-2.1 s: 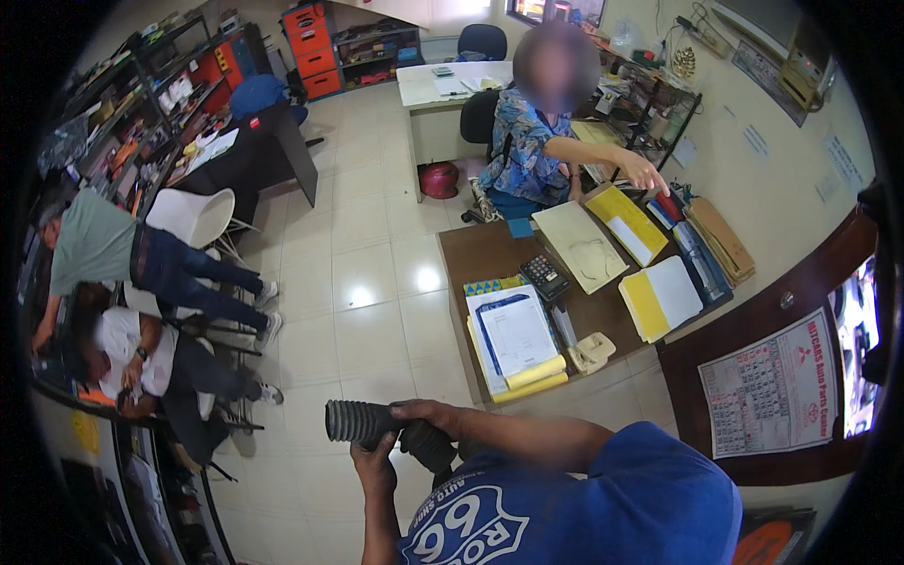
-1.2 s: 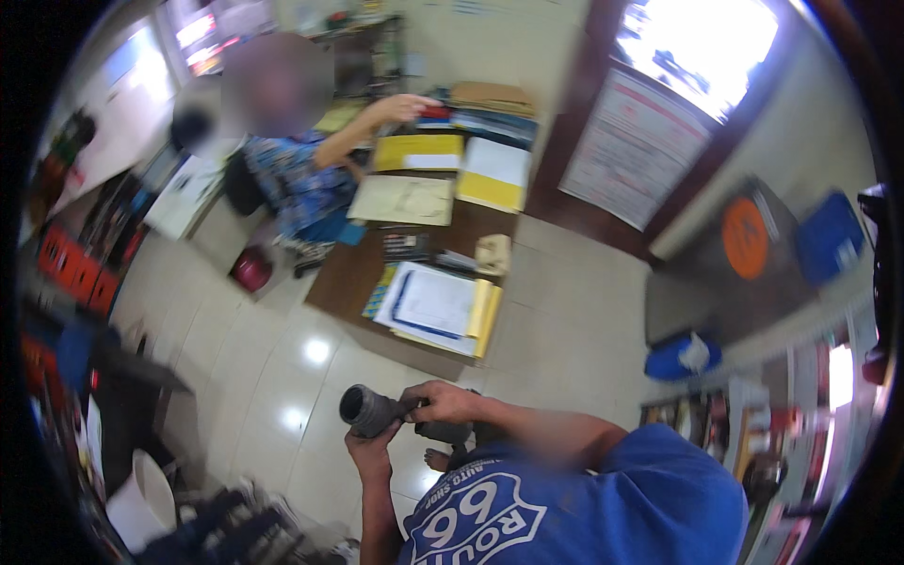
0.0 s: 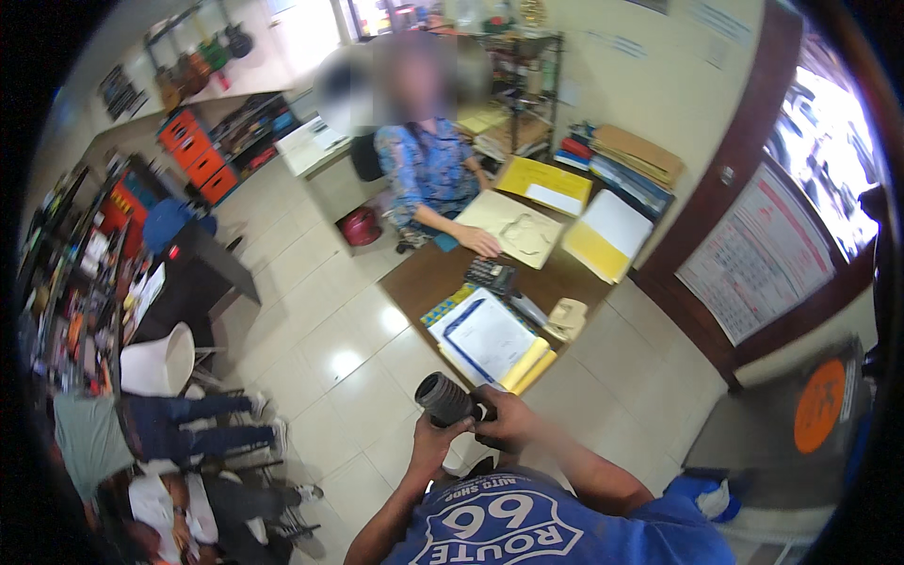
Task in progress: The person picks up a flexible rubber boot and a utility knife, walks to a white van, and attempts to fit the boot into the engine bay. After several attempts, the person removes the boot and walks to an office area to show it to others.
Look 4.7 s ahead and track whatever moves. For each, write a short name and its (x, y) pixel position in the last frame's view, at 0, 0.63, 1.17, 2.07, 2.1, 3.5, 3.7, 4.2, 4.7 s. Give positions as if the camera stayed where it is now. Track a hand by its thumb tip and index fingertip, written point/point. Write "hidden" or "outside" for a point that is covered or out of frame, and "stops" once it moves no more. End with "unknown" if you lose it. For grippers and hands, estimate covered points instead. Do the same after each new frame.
black ribbed rubber boot: (459, 405) (419, 419) (435, 416) (453, 419) (455, 420) (570, 343) (626, 310) (650, 265) (652, 225)
brown wooden door with window and calendar: (770, 237) (770, 237) (770, 237) (770, 237) (770, 237) (770, 237) (770, 237) (770, 237) (788, 217)
left hand: (470, 421)/(459, 403) (407, 427)/(403, 410) (428, 439)/(423, 420) (451, 450)/(446, 420) (454, 453)/(449, 419) (560, 373)/(562, 338) (616, 334)/(618, 306) (648, 278)/(642, 262) (649, 229)/(649, 228)
right hand: (470, 429)/(472, 398) (432, 421)/(434, 403) (455, 385)/(461, 375) (476, 381)/(477, 371) (476, 380)/(478, 371) (614, 468)/(615, 475) (658, 407)/(657, 413) (722, 197)/(726, 203) (725, 188)/(720, 192)

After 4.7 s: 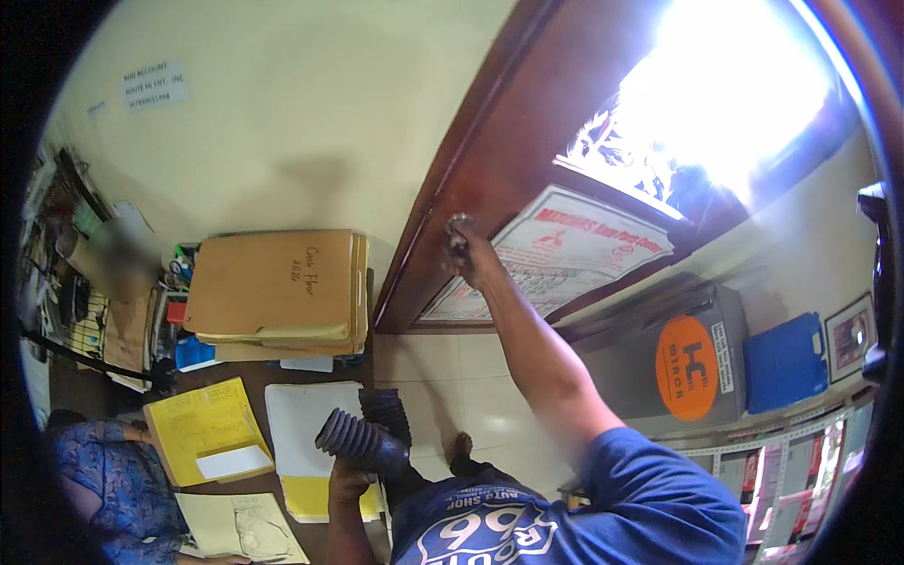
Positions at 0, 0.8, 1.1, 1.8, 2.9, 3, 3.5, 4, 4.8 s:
black ribbed rubber boot: (371, 435) (383, 408) (403, 401) (429, 519) outside outside outside outside hidden
brown wooden door with window and calendar: (593, 219) (647, 337) (611, 285) (494, 233) hidden hidden hidden hidden hidden
left hand: (376, 470)/(369, 430) (372, 409)/(397, 401) (402, 469)/(403, 412) (479, 535)/(417, 514) outside outside outside outside unknown
right hand: (458, 225)/(449, 232) (517, 416)/(512, 414) (496, 372)/(490, 360) (449, 235)/(439, 236) outside outside outside outside unknown

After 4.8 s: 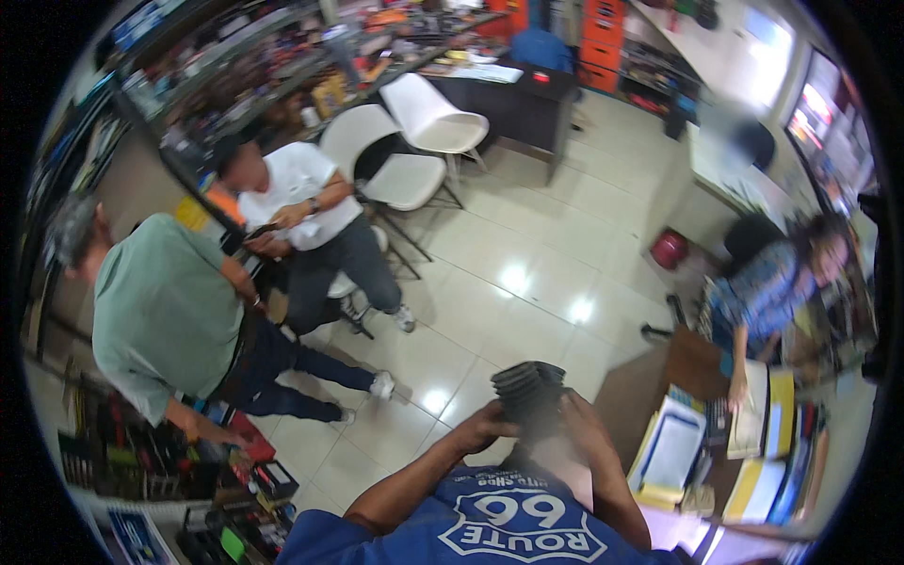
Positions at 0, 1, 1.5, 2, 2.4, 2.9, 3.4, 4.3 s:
black ribbed rubber boot: (530, 397) (468, 222) (477, 150) (433, 120) (401, 109) (398, 104) (387, 114) (348, 139)
left hand: (514, 434)/(531, 398) (450, 239)/(455, 235) (467, 156)/(461, 168) (428, 124)/(425, 136) (401, 114)/(391, 127) (408, 97)/(395, 116) (402, 107)/(388, 124) (361, 139)/(346, 158)
right hand: (559, 396)/(551, 394) (498, 214)/(494, 215) (495, 136)/(487, 144) (449, 104)/(441, 116) (410, 92)/(404, 105) (399, 95)/(391, 104) (381, 103)/(380, 114) (348, 118)/(337, 134)

